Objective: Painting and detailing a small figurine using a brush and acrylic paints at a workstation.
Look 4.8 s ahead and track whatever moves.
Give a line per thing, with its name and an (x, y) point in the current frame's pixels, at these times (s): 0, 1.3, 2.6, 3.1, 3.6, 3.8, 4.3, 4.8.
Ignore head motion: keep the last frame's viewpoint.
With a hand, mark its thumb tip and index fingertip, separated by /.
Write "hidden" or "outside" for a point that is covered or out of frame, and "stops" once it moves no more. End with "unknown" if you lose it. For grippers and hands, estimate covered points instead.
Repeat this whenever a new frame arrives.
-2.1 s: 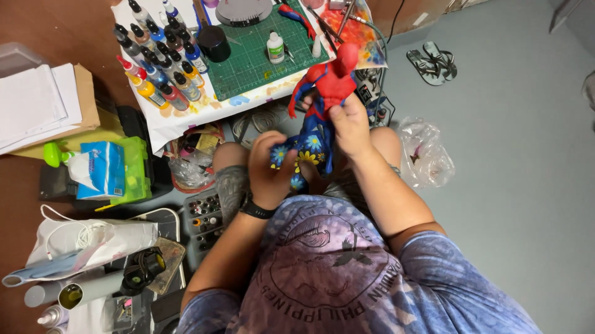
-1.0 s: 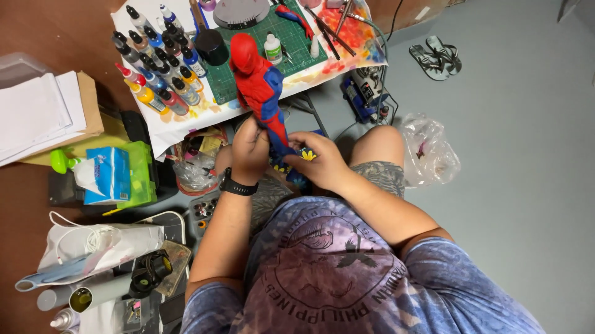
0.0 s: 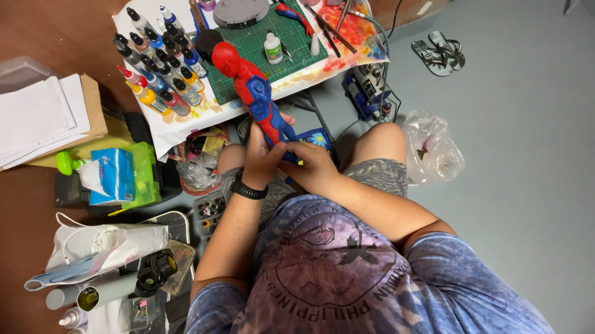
red and blue Spider-Man figurine: (258, 104) outside outside outside outside stops
red and blue figurine arm: (297, 16) (297, 16) (297, 16) (297, 16) (297, 16) (297, 16) (297, 16) (307, 34)
left hand: (285, 146)/(275, 110) outside outside outside (245, 53)/(238, 30) (259, 90)/(259, 79) (288, 18)/(293, 13) (286, 27)/(299, 24)
right hand: (278, 161)/(277, 151) outside outside outside outside (341, 3)/outside (338, 36)/(341, 33) (334, 43)/(336, 40)

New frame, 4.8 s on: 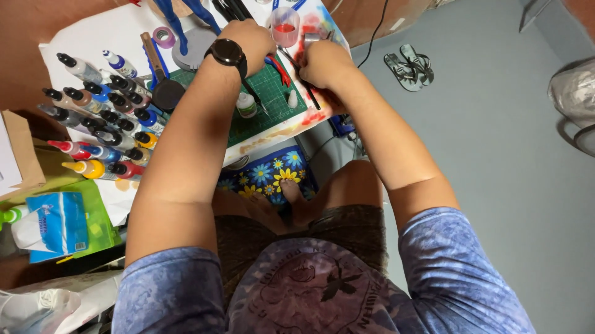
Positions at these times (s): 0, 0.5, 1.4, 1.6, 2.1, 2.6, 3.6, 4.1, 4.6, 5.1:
red and blue figurine arm: (278, 67) (248, 95) (173, 165) (175, 162) (175, 152) (179, 137) (184, 133) (183, 138) stops
long brown paintbrush: hidden hidden (247, 57) (237, 50) (243, 53) (260, 55) (266, 66) (279, 98) (271, 126) (279, 110)
left hand: (253, 54)/(267, 51) (247, 40)/(251, 34) (192, 162)/(182, 153) (191, 158)/(183, 152) (193, 145)/(184, 141) (200, 131)/(190, 125) (208, 126)/(195, 120) (209, 131)/(195, 126) stops
right hand: (306, 76)/(309, 71) (332, 40)/(333, 38) (251, 60)/(243, 58) (241, 77)/(235, 75) (243, 79)/(240, 79) (261, 58)/(255, 57) (268, 71)/(261, 68) (276, 104)/(268, 101) (265, 127)/(260, 125) (276, 113)/(269, 111)

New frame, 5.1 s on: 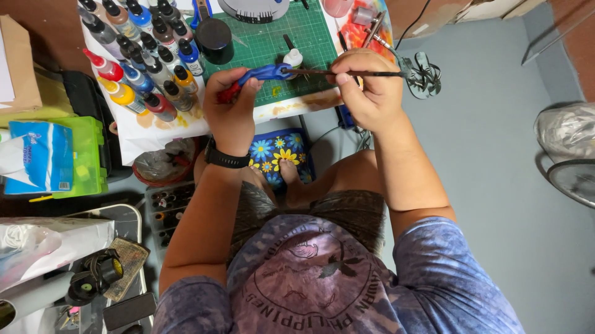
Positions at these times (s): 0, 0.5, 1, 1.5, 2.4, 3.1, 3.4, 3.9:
long brown paintbrush: (346, 73) (353, 63) (360, 56) (350, 50) (347, 50) (349, 57) (346, 64) (340, 88)
right hand: (341, 76)/(337, 71) (353, 66)/(349, 60) (365, 57)/(365, 49) (363, 46)/(358, 43) (362, 42)/(356, 44) (364, 54)/(357, 50) (360, 65)/(358, 61) (359, 96)/(354, 91)

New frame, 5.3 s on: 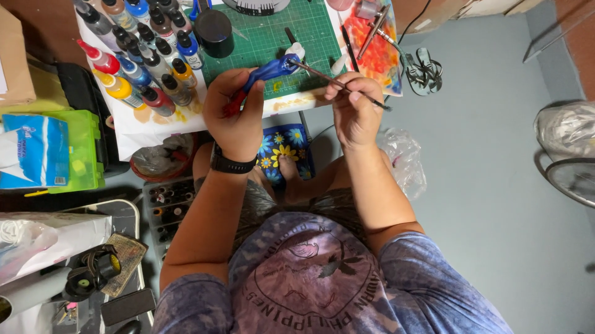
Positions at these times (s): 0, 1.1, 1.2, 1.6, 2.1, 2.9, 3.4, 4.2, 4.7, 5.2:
red and blue figurine arm: (258, 75) (243, 74) (242, 74) (241, 73) (236, 72) (248, 68) (259, 72) (258, 72) (263, 82) (266, 86)
long brown paintbrush: (338, 83) (359, 42) (354, 36) (321, 19) (312, 13) (341, 25) (358, 42) (353, 45) (364, 66) (357, 70)
left hand: (261, 82)/(246, 75) (246, 84)/(232, 77) (245, 83)/(232, 77) (244, 83)/(230, 77) (240, 81)/(225, 75) (250, 76)/(238, 72) (261, 80)/(250, 73) (260, 81)/(249, 74) (266, 92)/(252, 82) (268, 92)/(259, 86)
right hand: (352, 95)/(350, 88) (361, 38)/(359, 39) (354, 31)/(352, 33) (312, 20)/(316, 23) (300, 24)/(304, 23) (349, 10)/(343, 8) (379, 27)/(371, 31) (374, 31)/(364, 38) (393, 58)/(381, 64) (383, 59)/(373, 65)

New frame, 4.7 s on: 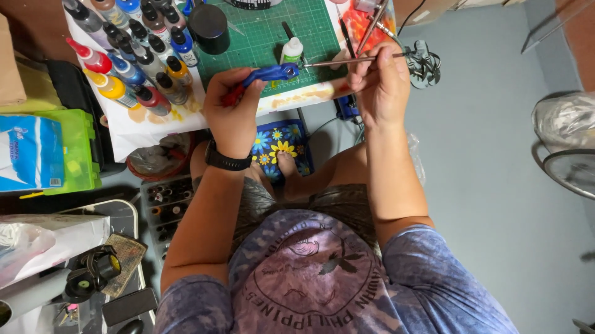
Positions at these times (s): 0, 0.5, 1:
right hand: (390, 50)/(378, 56) (379, 51)/(370, 58) (368, 51)/(361, 59)

